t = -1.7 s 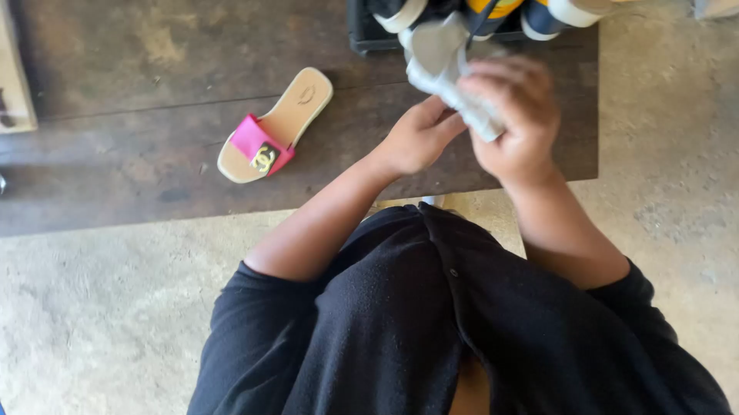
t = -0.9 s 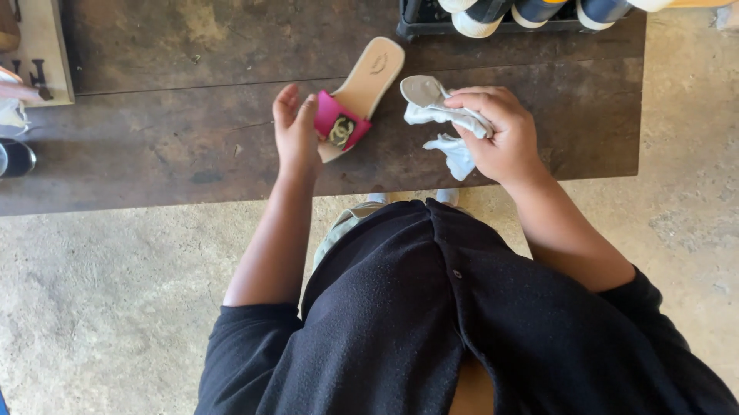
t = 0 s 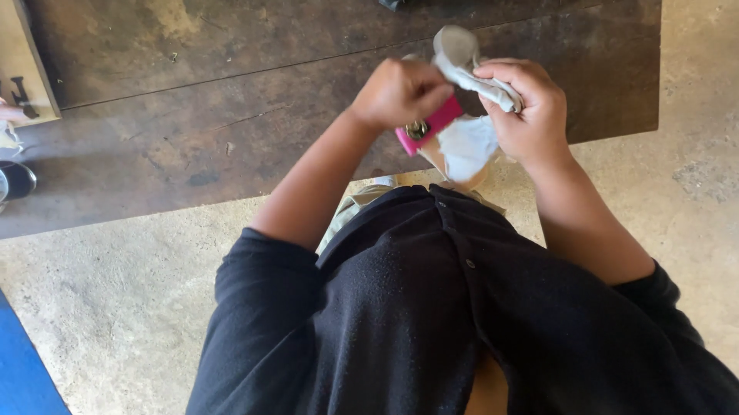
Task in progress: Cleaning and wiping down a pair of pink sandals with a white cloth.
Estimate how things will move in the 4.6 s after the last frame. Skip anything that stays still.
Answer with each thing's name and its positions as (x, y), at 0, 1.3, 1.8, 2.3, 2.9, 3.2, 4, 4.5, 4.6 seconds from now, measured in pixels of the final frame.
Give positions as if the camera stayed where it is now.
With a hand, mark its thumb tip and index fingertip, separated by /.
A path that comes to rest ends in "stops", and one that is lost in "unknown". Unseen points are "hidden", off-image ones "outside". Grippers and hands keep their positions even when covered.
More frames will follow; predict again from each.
pink slide sandal with gold emblem: (435, 129) (435, 114) (443, 112) (442, 101) (427, 96) (374, 76) (286, 13) (280, 4) (282, 6)
white cloth: (470, 98) (432, 140) (429, 150) (429, 141) (435, 168) (427, 163) (356, 89) (360, 88) (402, 118)
left hand: (449, 94)/(442, 101) (439, 47)/(440, 64) (423, 44)/(435, 56) (426, 36)/(433, 57) (428, 44)/(429, 44) (386, 48)/(385, 42) (316, 21)/(320, 18) stops
right hand: (480, 89)/(481, 73) (434, 167)/(430, 139) (414, 131)/(416, 109) (424, 141)/(416, 105) (418, 137)/(406, 110) (378, 125)/(367, 103) (370, 117)/(348, 88) (356, 97)/(348, 84) (337, 84)/(333, 71)

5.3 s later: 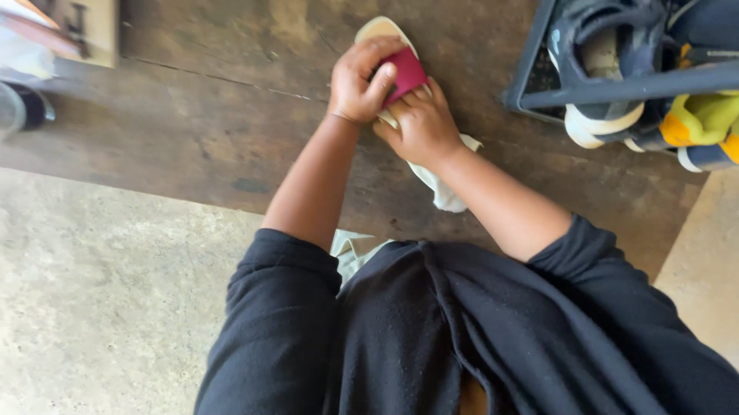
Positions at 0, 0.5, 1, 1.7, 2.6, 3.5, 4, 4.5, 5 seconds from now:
pink slide sandal with gold emblem: (404, 92) (379, 104) (231, 100) (323, 201) (317, 249) (360, 410) (479, 355) (554, 369) (476, 248)
white cloth: (441, 182) (421, 201) (382, 186) (281, 158) (234, 266) (491, 143) (514, 320) (561, 376) (676, 148)
left hand: (398, 68)/(401, 47) (356, 108)/(359, 79) (154, 100)/(238, 60) (299, 205)/(347, 142) (284, 268)/(361, 185) outside/(386, 312) (442, 399)/(499, 283) (563, 351)/(611, 304) (460, 211)/(510, 189)
right hand: (378, 126)/(384, 100) (360, 145)/(360, 102) (399, 178)/(385, 179) (282, 147)/(292, 124) (219, 309)/(232, 263) (581, 139)/(545, 105) (589, 316)/(590, 295) outside/(564, 401) outside/(732, 117)

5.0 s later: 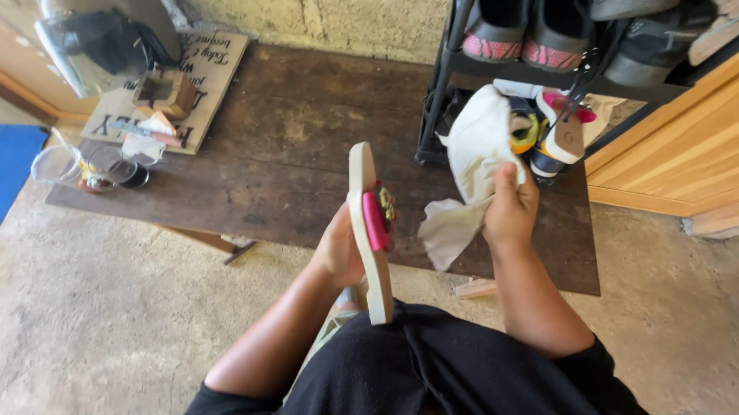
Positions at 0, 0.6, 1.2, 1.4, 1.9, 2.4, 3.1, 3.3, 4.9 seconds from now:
pink slide sandal with gold emblem: (372, 231) (383, 198) (350, 194) (378, 232) (380, 236) (392, 222) (387, 217) (380, 218) (347, 197)
white cloth: (473, 167) (362, 215) (405, 261) (436, 175) (364, 251) (366, 243) (385, 247) (380, 255) (331, 235)
left hand: (350, 192)/(389, 194) (369, 180)/(377, 166) (325, 175)/(328, 165) (366, 199)/(369, 193) (360, 202)/(378, 206) (369, 221)/(389, 219) (369, 220)/(396, 220) (369, 233)/(386, 220) (309, 202)/(352, 195)
right hand: (504, 163)/(492, 150) (382, 241)/(364, 225) (430, 250)/(416, 250) (491, 146)/(480, 133) (389, 310)/(365, 269) (375, 281)/(373, 234) (384, 258)/(365, 218) (374, 250)/(373, 230) (332, 226)/(319, 219)

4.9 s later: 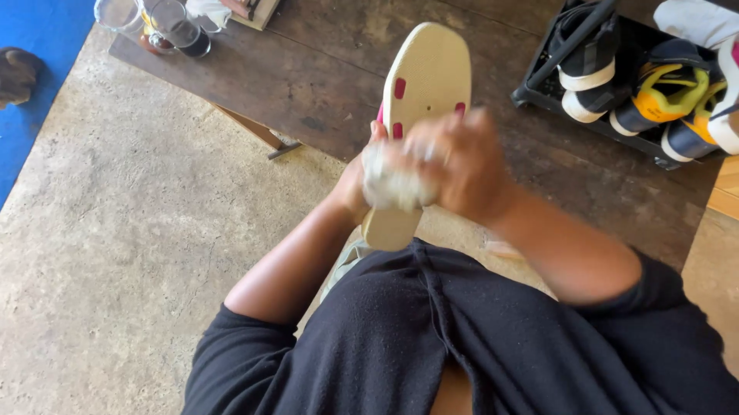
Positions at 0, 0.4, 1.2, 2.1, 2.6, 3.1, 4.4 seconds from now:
pink slide sandal with gold emblem: (418, 133) (395, 131) (431, 129) (427, 147) (414, 112) (411, 114) (432, 158)
white cloth: (398, 175) (379, 208) (401, 245) (477, 107) (397, 216) (402, 189) (486, 154)
left hand: (374, 130)/(422, 132) (364, 131)/(406, 128) (409, 125)/(435, 116) (413, 161)/(416, 114) (389, 137)/(392, 96) (399, 139)/(399, 98) (420, 168)/(427, 141)
right hand: (402, 165)/(389, 154) (374, 204)/(372, 188) (402, 249)/(381, 243) (459, 114)/(464, 75) (402, 213)/(388, 205) (419, 183)/(409, 175) (454, 153)/(467, 140)

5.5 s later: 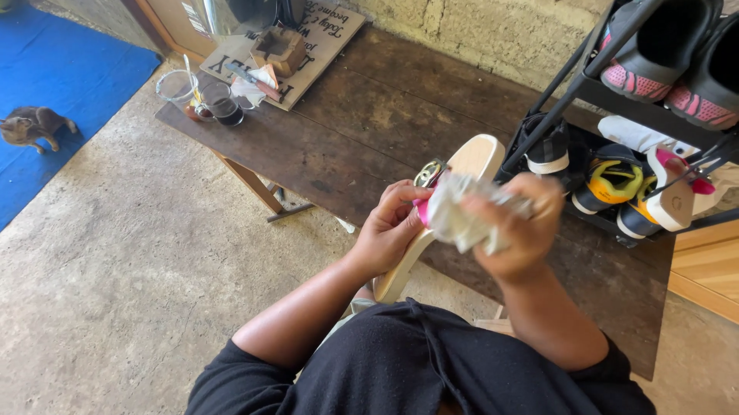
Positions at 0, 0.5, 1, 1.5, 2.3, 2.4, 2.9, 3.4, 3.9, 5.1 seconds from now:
pink slide sandal with gold emblem: (436, 213) (435, 207) (437, 213) (400, 246) (294, 204) (280, 189) (224, 141) (256, 145) (277, 178) (264, 172)
white cloth: (468, 212) (444, 235) (421, 250) (429, 195) (328, 156) (321, 146) (318, 171) (282, 203) (302, 217) (288, 217)
left hand: (424, 216)/(431, 199) (419, 208)/(424, 189) (426, 224)/(425, 194) (384, 250)/(390, 229) (303, 196)/(312, 162) (287, 181)/(296, 146) (227, 120)/(218, 93) (260, 135)/(248, 105) (281, 173)/(267, 146) (210, 166)/(279, 149)
right hand: (453, 218)/(464, 204) (435, 236)/(441, 223) (417, 258)/(415, 246) (440, 193)/(426, 173) (307, 165)/(322, 131) (308, 153)/(318, 124) (326, 153)/(322, 156) (281, 195)/(270, 166) (301, 210)/(294, 190) (290, 216)/(277, 189)

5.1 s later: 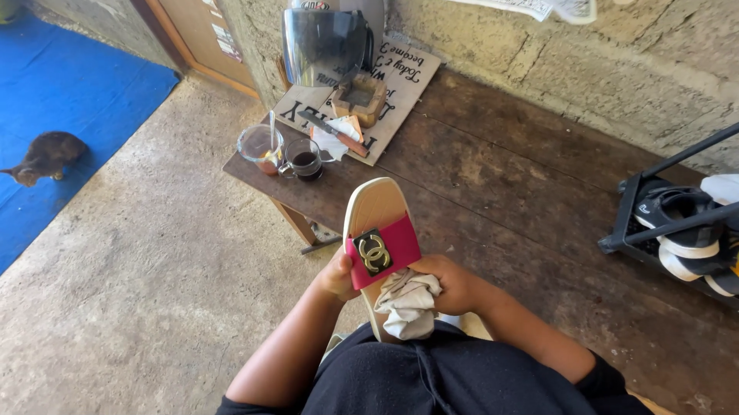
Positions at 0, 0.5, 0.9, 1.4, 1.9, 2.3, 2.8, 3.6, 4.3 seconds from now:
pink slide sandal with gold emblem: (385, 256) (375, 250) (362, 220) (357, 222) (340, 218) (336, 217) (319, 208) (338, 213) (345, 194)
white cloth: (409, 304) (432, 282) (379, 264) (354, 226) (326, 184) (316, 185) (343, 263) (360, 249) (359, 237)
left hand: (345, 263)/(395, 227) (353, 267)/(392, 216) (343, 223)/(375, 195) (355, 244)/(367, 201) (322, 237)/(341, 177) (316, 242)/(348, 179) (297, 231)/(320, 162) (322, 240)/(336, 171) (340, 241)/(351, 195)
right hand: (409, 301)/(394, 272) (425, 283)/(414, 250) (386, 288)/(390, 250) (374, 242)/(367, 216) (361, 242)/(344, 221) (357, 243)/(333, 226) (355, 264)/(342, 233) (356, 238)/(341, 213) (349, 226)/(336, 206)

